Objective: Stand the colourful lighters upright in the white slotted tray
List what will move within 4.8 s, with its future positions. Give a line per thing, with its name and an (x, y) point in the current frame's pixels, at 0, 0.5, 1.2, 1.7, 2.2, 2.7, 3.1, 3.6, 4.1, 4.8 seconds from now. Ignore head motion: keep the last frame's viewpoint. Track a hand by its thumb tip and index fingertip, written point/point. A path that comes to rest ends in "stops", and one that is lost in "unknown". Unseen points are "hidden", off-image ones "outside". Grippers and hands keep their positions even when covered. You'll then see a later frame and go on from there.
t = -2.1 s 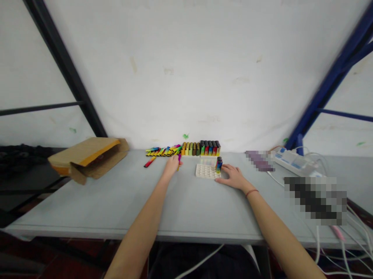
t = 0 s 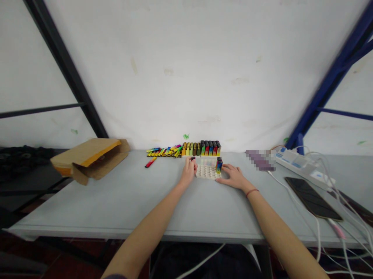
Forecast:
purple lighter: (192, 160) (214, 168) (220, 169) stops
red-orange lighter: (149, 164) (149, 164) (149, 164) (149, 164) (163, 163) (178, 163) (191, 160) (195, 162) (192, 163) (189, 163)
left hand: (195, 159)/(195, 161) (215, 168)/(217, 165) (219, 171)/(223, 165) (185, 158)/(187, 150) (158, 164)/(159, 163) (178, 156)/(178, 153) (189, 156)/(185, 153) (197, 161)/(196, 157) unknown

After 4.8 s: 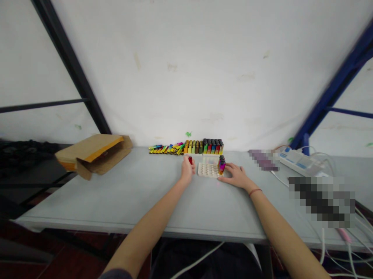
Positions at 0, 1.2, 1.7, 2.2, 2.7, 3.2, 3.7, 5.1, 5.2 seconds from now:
red-orange lighter: (191, 161) (221, 170) stops
bunch of colourful lighters: (158, 149) (158, 149) (158, 149) (158, 149) (158, 149) (158, 148) (156, 150) (157, 161) (157, 162)
left hand: (188, 153)/(191, 163) (221, 170)/(221, 167) (223, 172)/(224, 167) (221, 172)/(225, 165) (191, 154)/(195, 153) (163, 149)/(164, 146) (164, 151)/(163, 149) unknown

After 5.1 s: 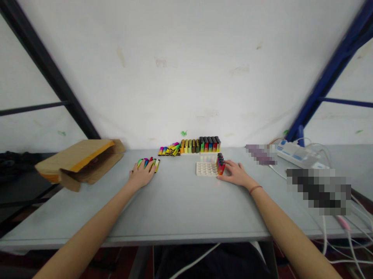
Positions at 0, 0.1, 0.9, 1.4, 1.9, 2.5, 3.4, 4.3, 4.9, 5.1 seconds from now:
bunch of colourful lighters: (152, 164) (152, 165) (168, 161) stops
yellow-gold lighter: hidden (162, 167) (179, 161) (181, 162) (182, 161) (183, 160) (183, 159) (213, 158) stops

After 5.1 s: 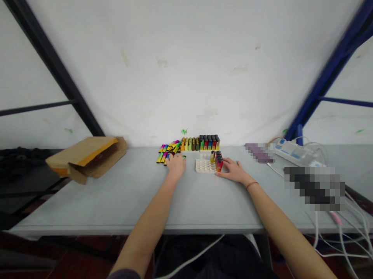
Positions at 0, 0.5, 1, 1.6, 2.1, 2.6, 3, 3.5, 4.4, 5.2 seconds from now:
green-gold lighter: (182, 157) (188, 156) (189, 157) (187, 156) (187, 154) (186, 154) (199, 154) (212, 157) stops
left hand: (183, 160)/(181, 159) (187, 151)/(189, 152) (186, 148)/(190, 151) (186, 149)/(188, 153) (186, 149)/(189, 153) (185, 149)/(187, 153) (201, 154)/(203, 153) (212, 159)/(215, 154) (207, 159)/(210, 151) (180, 163)/(178, 162)

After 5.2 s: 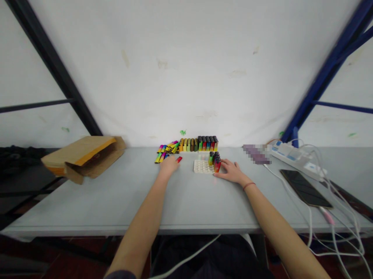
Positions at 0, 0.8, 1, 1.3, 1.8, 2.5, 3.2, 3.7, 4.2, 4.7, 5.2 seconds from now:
red-gold lighter: (179, 160) (185, 161) (186, 163) (186, 160) (183, 155) (182, 156) (208, 162) (209, 161) stops
blue-gold lighter: hidden hidden hidden hidden hidden hidden hidden hidden hidden (165, 159) (173, 158)
left hand: (178, 164)/(177, 163) (188, 158)/(186, 157) (190, 153)/(189, 157) (186, 150)/(189, 154) (182, 149)/(183, 151) (179, 147)/(181, 151) (211, 163)/(212, 161) (213, 163)/(211, 160) (211, 161)/(213, 157) (210, 162)/(214, 157) (170, 155)/(165, 158)

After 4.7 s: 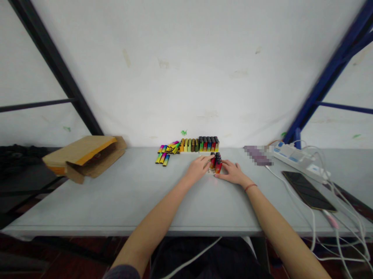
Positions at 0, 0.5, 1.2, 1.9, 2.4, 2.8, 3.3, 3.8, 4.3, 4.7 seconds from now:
blue-gold lighter: (166, 160) (174, 159) (186, 157) (191, 161) (188, 160) (189, 159) (188, 158) (202, 158) (212, 163) (212, 164)
left hand: (211, 163)/(216, 158) (170, 155)/(166, 158) (187, 151)/(187, 153) (192, 149)/(194, 155) (189, 152)/(191, 158) (191, 152)/(192, 158) (188, 151)/(189, 158) (204, 158)/(204, 156) (213, 163)/(215, 162) (213, 164)/(215, 159)

